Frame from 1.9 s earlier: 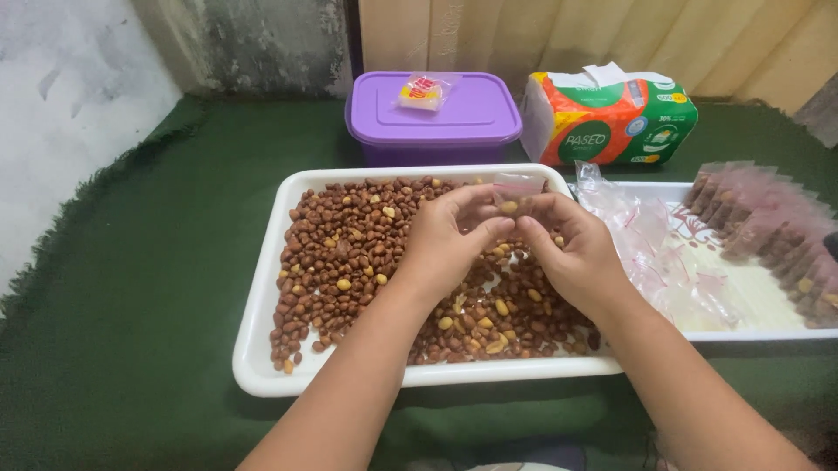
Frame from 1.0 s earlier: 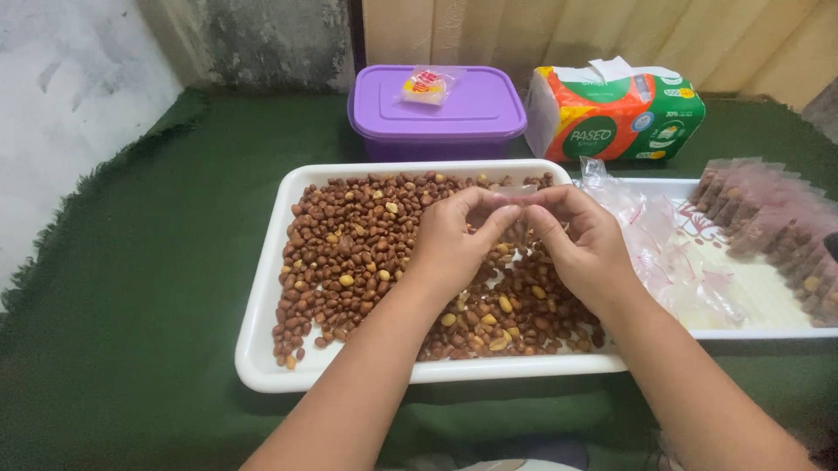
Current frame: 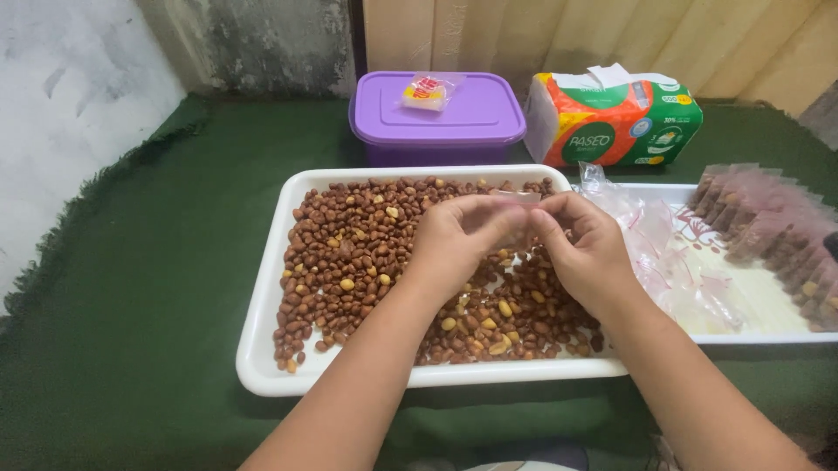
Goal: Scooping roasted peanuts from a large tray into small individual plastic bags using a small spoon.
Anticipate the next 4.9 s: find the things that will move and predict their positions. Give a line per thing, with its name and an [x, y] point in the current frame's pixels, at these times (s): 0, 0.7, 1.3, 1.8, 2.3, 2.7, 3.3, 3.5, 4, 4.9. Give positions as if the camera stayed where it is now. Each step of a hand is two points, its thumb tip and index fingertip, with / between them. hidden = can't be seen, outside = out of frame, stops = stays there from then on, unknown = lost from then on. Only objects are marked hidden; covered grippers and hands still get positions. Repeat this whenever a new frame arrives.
small clear plastic bag of peanuts: [519, 220] [517, 215] [515, 222] [515, 224] [515, 222] [515, 224] [539, 212] [595, 208] [803, 254] outside
left hand: [530, 215]/[522, 202] [515, 204]/[511, 195] [513, 208]/[512, 203] [504, 207]/[507, 204] [502, 205]/[500, 205] [506, 206]/[501, 204] [528, 198]/[519, 195] [592, 202]/[583, 198] [803, 239]/[788, 243] outside
right hand: [535, 212]/[529, 212] [539, 208]/[532, 208] [532, 211]/[526, 209] [534, 209]/[529, 207] [536, 207]/[535, 207] [529, 210]/[530, 210] [557, 193]/[555, 192] [615, 195]/[615, 192] [831, 233]/[832, 239] outside

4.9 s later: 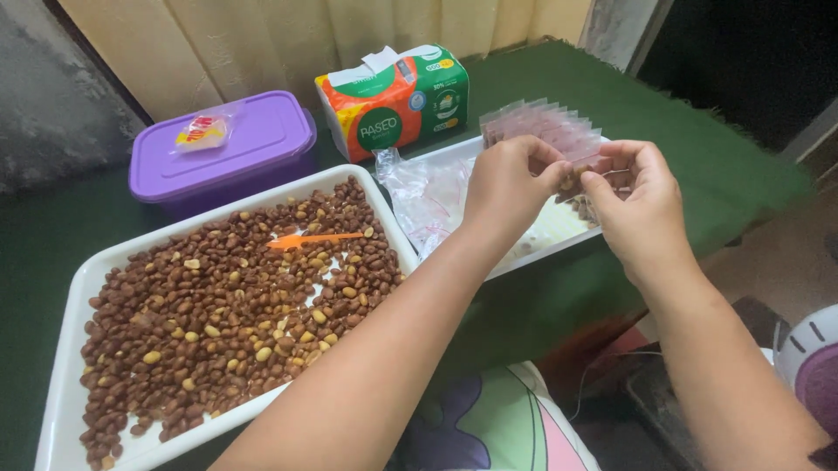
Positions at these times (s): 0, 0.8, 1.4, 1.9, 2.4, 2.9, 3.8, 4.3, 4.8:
small clear plastic bag of peanuts: [575, 181] [555, 183] [538, 193] [544, 189] hidden hidden hidden hidden hidden
small clear plastic zip bag: hidden hidden hidden hidden hidden [386, 187] [286, 245] [282, 251] [281, 252]
left hand: [566, 164]/[560, 173] [536, 174]/[539, 173] [523, 165]/[505, 165] [542, 144]/[529, 176] [439, 148]/[429, 142] [354, 196]/[342, 174] [274, 239]/[276, 222] [269, 245]/[275, 236] [266, 246]/[270, 241]
right hand: [590, 174]/[600, 152] [568, 194]/[587, 165] [519, 208]/[525, 183] [521, 212]/[526, 189] [487, 232]/[490, 219] [393, 162]/[387, 147] [305, 245]/[302, 225] [302, 245]/[299, 233] [300, 251]/[298, 241]

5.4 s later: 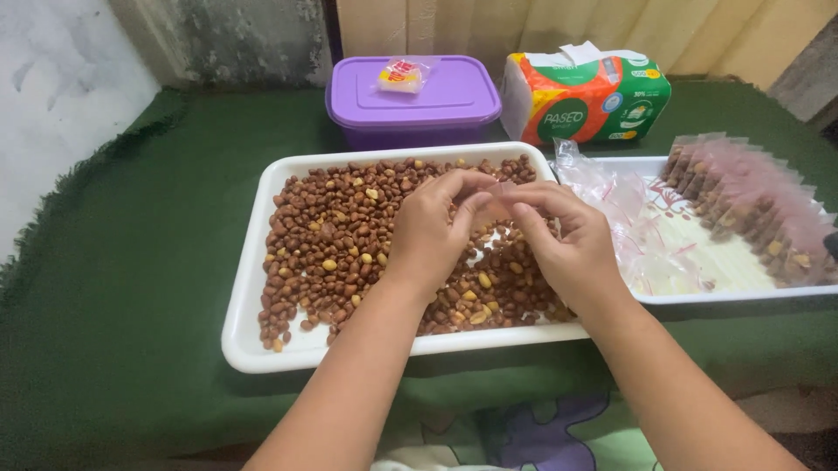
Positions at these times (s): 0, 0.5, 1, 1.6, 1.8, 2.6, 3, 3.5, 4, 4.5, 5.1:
small clear plastic zip bag: [494, 204] [491, 201] [495, 193] [492, 197] [492, 194] [482, 192] [470, 186] [461, 184] [461, 187] [421, 172] [399, 179]
left hand: [489, 194]/[493, 184] [477, 187]/[474, 163] [480, 194]/[469, 156] [501, 226]/[491, 172] [499, 225]/[492, 162] [492, 210]/[482, 171] [484, 200]/[468, 164] [482, 199]/[467, 175] [478, 191]/[469, 181] [441, 171]/[419, 151] [416, 180]/[396, 160]
right hand: [513, 205]/[498, 196] [522, 201]/[506, 195] [532, 194]/[512, 187] [515, 203]/[498, 194] [513, 205]/[496, 192] [516, 202]/[497, 187] [523, 198]/[501, 186] [525, 197]/[501, 187] [524, 196]/[501, 187] [518, 199]/[499, 187] [513, 202]/[497, 190]

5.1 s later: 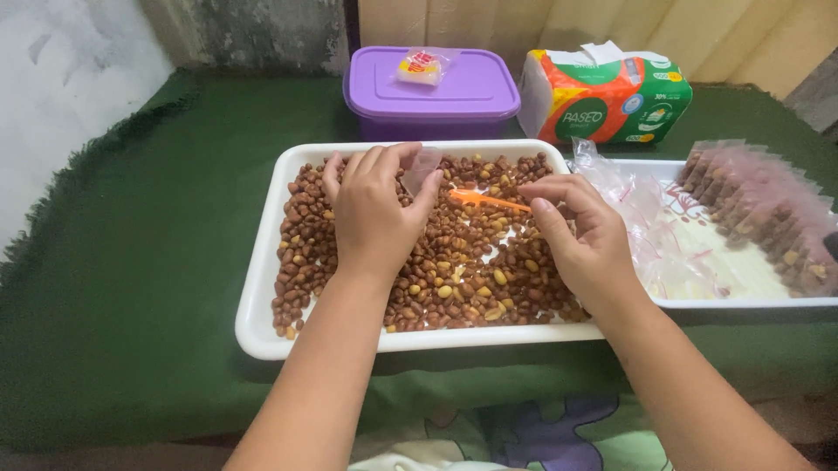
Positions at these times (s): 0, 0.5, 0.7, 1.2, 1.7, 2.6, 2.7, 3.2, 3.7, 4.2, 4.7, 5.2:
small clear plastic zip bag: [420, 171] [422, 171] [422, 171] [421, 176] [425, 176] [413, 175] [414, 175] [415, 174] [417, 175] [432, 183] stops
small orange plastic spoon: [486, 200] [486, 200] [486, 200] [487, 200] [492, 202] [493, 205] [490, 211] [514, 188] [481, 218] [500, 190] [493, 175] [475, 169]
left hand: [438, 173]/[418, 152] [442, 174]/[420, 152] [442, 174]/[420, 152] [443, 178]/[422, 155] [444, 181]/[424, 159] [433, 176]/[414, 154] [435, 176]/[414, 153] [437, 176]/[414, 152] [439, 177]/[416, 152] [454, 193]/[432, 164] [460, 192]/[436, 166] [454, 183]/[436, 167]
right hand: [537, 199]/[521, 186] [536, 199]/[522, 186] [539, 196]/[527, 182] [535, 217]/[530, 207] [536, 218]/[529, 217] [540, 221]/[525, 217] [532, 224]/[516, 220] [561, 205]/[548, 202] [527, 224]/[508, 225] [554, 203]/[538, 197] [549, 189]/[531, 183] [572, 199]/[513, 172]

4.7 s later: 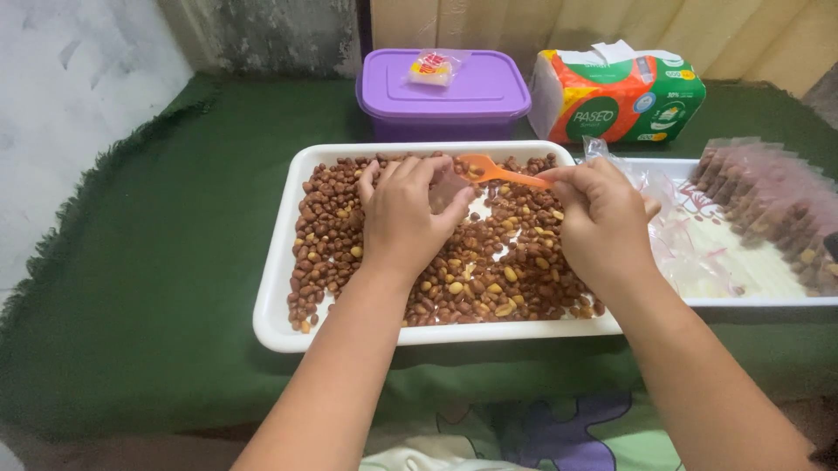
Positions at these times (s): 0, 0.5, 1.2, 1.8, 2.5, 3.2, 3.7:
small clear plastic zip bag: [448, 187] [443, 185] [432, 175] [432, 175] [448, 179] [446, 182] [440, 180]
small orange plastic spoon: [504, 174] [486, 167] [491, 211] [500, 188] [513, 159] [497, 164] [499, 174]
left hand: [471, 191]/[447, 166] [465, 181]/[447, 166] [456, 167]/[434, 151] [455, 174]/[434, 147] [469, 190]/[450, 157] [464, 191]/[449, 158] [460, 187]/[446, 159]
right hand: [560, 187]/[542, 181] [583, 196]/[523, 170] [541, 207]/[523, 208] [540, 191]/[535, 190] [557, 169]/[551, 167] [556, 160]/[530, 166] [586, 166]/[537, 177]

